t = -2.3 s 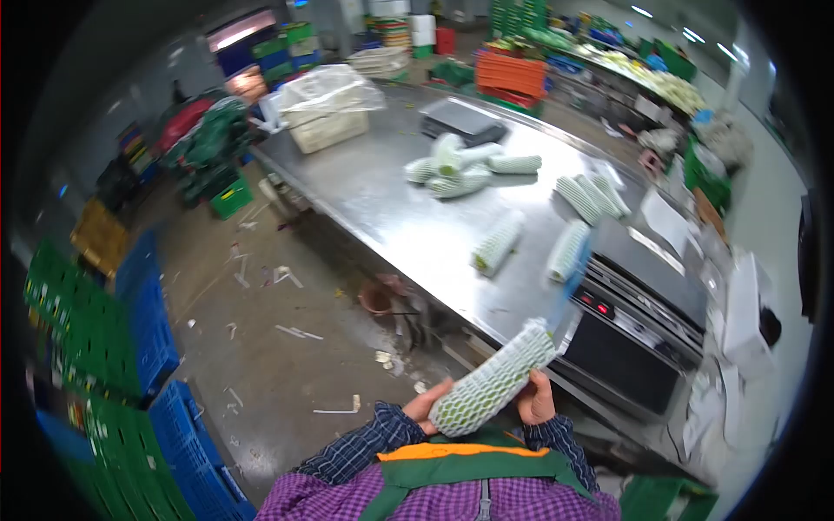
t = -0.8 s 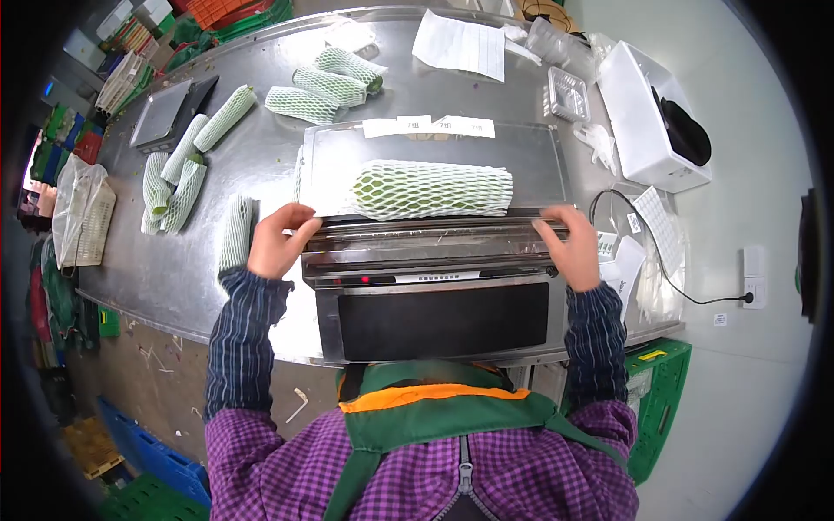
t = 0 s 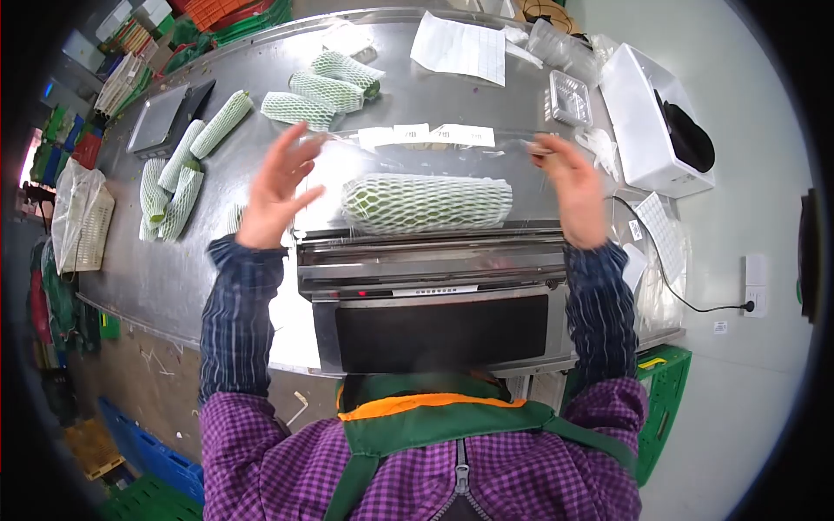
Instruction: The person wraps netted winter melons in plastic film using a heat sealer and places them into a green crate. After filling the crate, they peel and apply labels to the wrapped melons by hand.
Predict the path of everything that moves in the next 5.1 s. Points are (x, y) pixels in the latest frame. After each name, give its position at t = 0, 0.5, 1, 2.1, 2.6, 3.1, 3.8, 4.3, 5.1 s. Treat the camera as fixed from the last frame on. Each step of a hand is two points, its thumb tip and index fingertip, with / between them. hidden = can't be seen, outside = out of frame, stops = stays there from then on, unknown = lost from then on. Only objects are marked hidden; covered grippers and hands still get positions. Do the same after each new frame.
netted winter melon: (427, 203) (434, 315) (429, 366) (495, 469) (648, 421) hidden hidden hidden hidden
netted winter melon: (222, 124) (222, 124) (222, 124) (222, 124) (222, 124) (222, 124) (225, 118) (224, 141) (433, 201)
clear plastic film: (424, 154) (428, 274) (430, 256) stops
left hand: (325, 188)/(306, 127) (368, 289)/(380, 314) (357, 393)/(356, 394) (432, 407)/(485, 431) (573, 403)/(568, 382) (368, 298)/(372, 282) (211, 140)/(204, 123) (222, 156)/(242, 158) (374, 202)/(369, 184)
right hand: (559, 162)/(555, 144) (498, 296)/(492, 285) (487, 369)/(493, 358) (541, 473)/(512, 441) (628, 446)/(629, 432) (640, 413)/(649, 415) (566, 330)/(574, 319) (520, 195)/(528, 173) (496, 223)/(500, 170)

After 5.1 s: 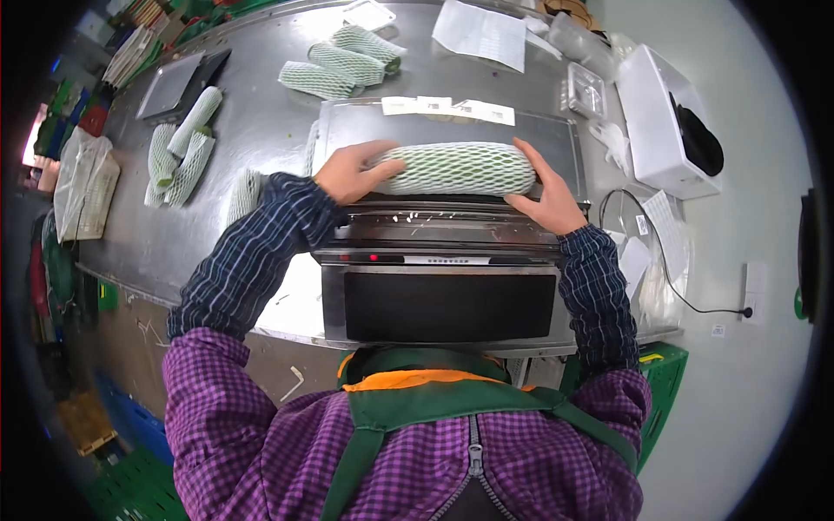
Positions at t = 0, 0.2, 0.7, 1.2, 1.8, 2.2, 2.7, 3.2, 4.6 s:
netted winter melon: (453, 169) (455, 167) (455, 167) (453, 242) (431, 342) (453, 349) (450, 366) (496, 431) hidden
clear plastic film: (443, 223) (441, 218) (464, 126) (449, 219) (458, 225) stops
left hand: (395, 166)/(390, 149) (339, 196)/(326, 187) (344, 138)/(331, 99) (393, 215)/(400, 231) (376, 367)/(381, 355) (342, 345)/(346, 356) (395, 351)/(401, 352) (449, 417)/(460, 394) (391, 203)/(390, 190)
right hand: (515, 195)/(521, 144) (548, 214)/(561, 195) (606, 150)/(597, 133) (525, 228)/(519, 215) (488, 364)/(496, 331) (527, 337)/(526, 336) (491, 348)/(486, 353) (571, 413)/(549, 429) (655, 389)/(660, 390)

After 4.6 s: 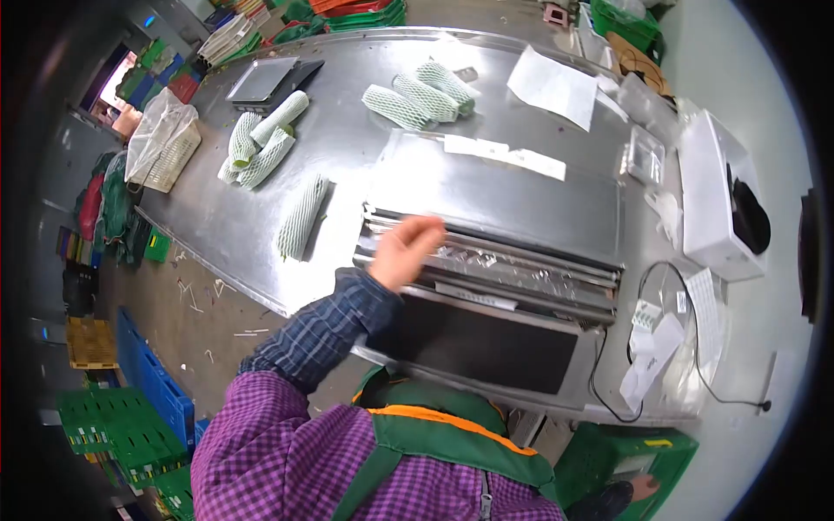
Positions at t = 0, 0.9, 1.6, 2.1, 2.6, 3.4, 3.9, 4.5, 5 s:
netted winter melon: (396, 108) (378, 117) (487, 204) (489, 200) (487, 200) (457, 371) (447, 385) (444, 456) (519, 443)
clear plastic film: (502, 266) (502, 266) (502, 266) (476, 266) (481, 239) (486, 266) stops
left hand: (432, 229)/(435, 217) (354, 134)/(350, 116) (435, 181)/(445, 170) (391, 235)/(390, 224) (435, 220)/(440, 147) (389, 354)/(390, 365) (385, 357)/(388, 364) (411, 373)/(438, 420) (587, 389)/(592, 401)
right hand: (654, 474)/(658, 476) (582, 320)/(591, 304) (532, 221)/(549, 194) (559, 265)/(564, 259) (533, 233)/(548, 183) (510, 392)/(512, 403) (495, 399)/(491, 392) (506, 436)/(481, 437) (524, 477)/(516, 437)

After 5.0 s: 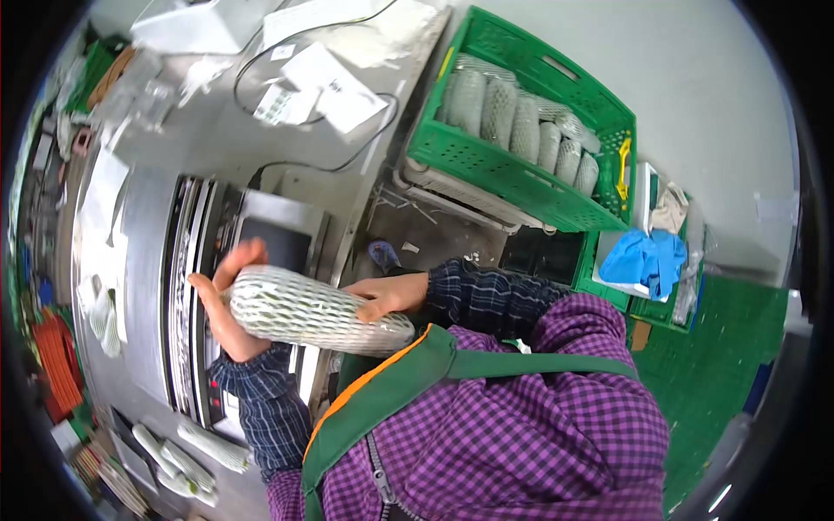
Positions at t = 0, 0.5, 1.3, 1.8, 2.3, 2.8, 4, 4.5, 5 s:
netted winter melon: (319, 313) (576, 122) hidden hidden hidden hidden hidden hidden hidden
netted winter melon: (112, 337) (112, 337) (112, 337) (109, 346) (101, 383) (105, 387) (136, 333) stops
clear plastic film: (200, 310) (200, 310) (200, 310) (200, 310) (200, 310) (200, 310) (200, 310) (171, 332) (180, 306)
left hand: (191, 284)/(237, 246) (340, 230)/(339, 213) (157, 419)/(155, 412) (114, 331)/(102, 318) (89, 390)/(88, 393) (99, 413)/(99, 400) (158, 389)/(151, 388) (150, 436)/(149, 434) (170, 382)/(163, 384)
right hand: (356, 316)/(330, 305) (569, 138)/(582, 139) (260, 310)/(252, 310) (256, 305)/(255, 297) (253, 308)/(252, 298) (130, 392)/(96, 332) (146, 276)/(132, 254) (132, 259)/(133, 256) (127, 250)/(124, 249)

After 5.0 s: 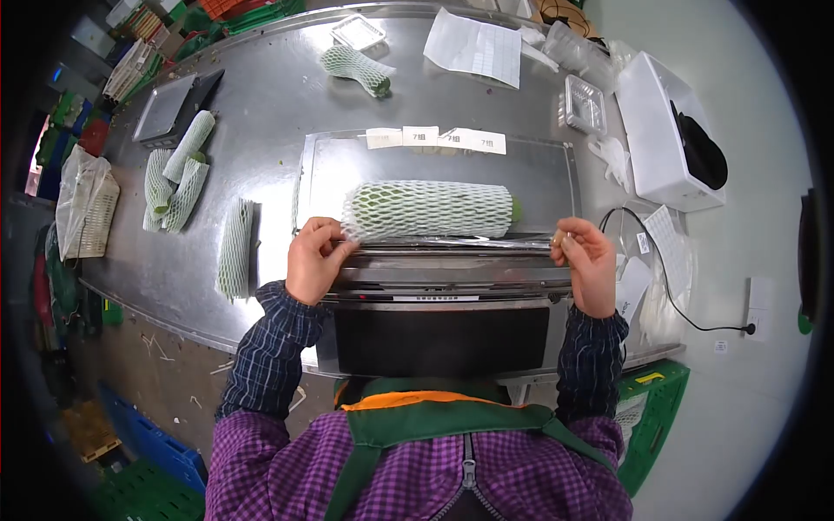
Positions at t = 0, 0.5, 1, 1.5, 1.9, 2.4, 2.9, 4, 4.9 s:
netted winter melon: (430, 211) (430, 211) (430, 211) (433, 209) (436, 314) (425, 371) (430, 380) (471, 455) (605, 490)
clear plastic film: (450, 245) (438, 247) (442, 267) (438, 176) (437, 261) (435, 260) (435, 260) hidden hidden
left hand: (359, 252)/(344, 233) (324, 256)/(320, 242) (323, 265)/(325, 267) (380, 237)/(374, 170) (368, 281)/(386, 307) (363, 388)/(369, 388) (341, 370)/(347, 380) (449, 417)/(498, 405) (593, 461)/(593, 453)
right hand: (564, 239)/(558, 223) (560, 265)/(558, 250) (572, 276)/(571, 264) (493, 237)/(500, 178) (514, 290)/(509, 299) (494, 381)/(503, 357) (501, 375)/(492, 378) (502, 465)/(488, 445) (606, 487)/(607, 489)

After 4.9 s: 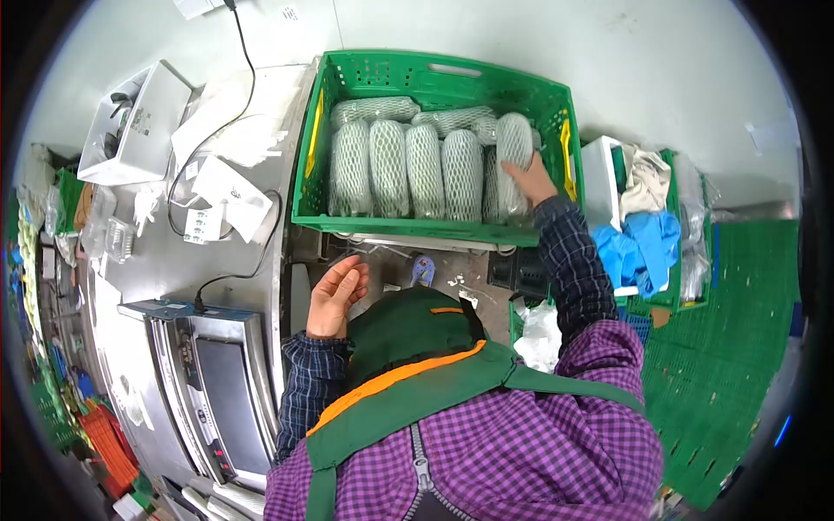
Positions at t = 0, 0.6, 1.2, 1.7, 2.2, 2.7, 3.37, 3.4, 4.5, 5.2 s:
netted winter melon: (513, 163) (495, 173) stops
white sheet of sticker labels: (202, 224) (202, 224) (184, 207) (243, 212) (299, 207) (303, 191) (316, 198) (316, 199) (337, 207) (350, 207)
left hand: (349, 273)/(354, 259) (241, 239)/(230, 247) (175, 224)/(172, 222) (228, 204)/(230, 202) (277, 180)/(282, 196) (278, 168)/(282, 183) (303, 178)/(308, 183) (304, 178)/(309, 184) (319, 177)/(326, 186) (337, 174)/(342, 179)
right hand: (503, 165)/(522, 151) (469, 143)/(477, 121) (243, 185)/(233, 176) (226, 185)/(222, 179) (339, 145)/(341, 147) (317, 152)/(320, 140) (329, 172)/(331, 166) (330, 172)/(333, 165) (379, 161)/(381, 158) (356, 173)/(360, 169)

